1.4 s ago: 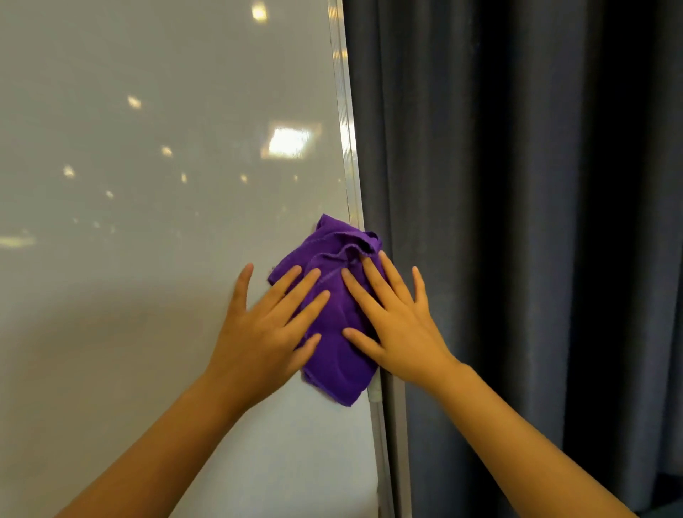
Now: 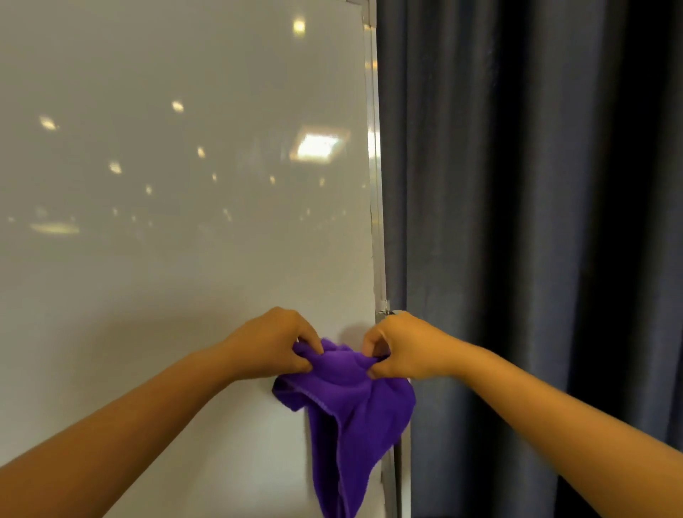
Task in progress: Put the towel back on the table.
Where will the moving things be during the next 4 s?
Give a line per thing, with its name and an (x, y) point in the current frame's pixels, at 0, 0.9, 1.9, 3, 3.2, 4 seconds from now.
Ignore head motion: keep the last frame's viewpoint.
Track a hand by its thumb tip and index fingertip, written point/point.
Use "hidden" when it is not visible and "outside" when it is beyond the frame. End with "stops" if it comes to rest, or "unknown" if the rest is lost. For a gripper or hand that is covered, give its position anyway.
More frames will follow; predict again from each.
purple towel: (350, 408) (510, 489) hidden outside outside outside
left hand: (305, 359)/(322, 352) (392, 317)/(396, 304) outside outside outside outside
right hand: (364, 369)/(361, 364) (504, 351)/(526, 337) unknown

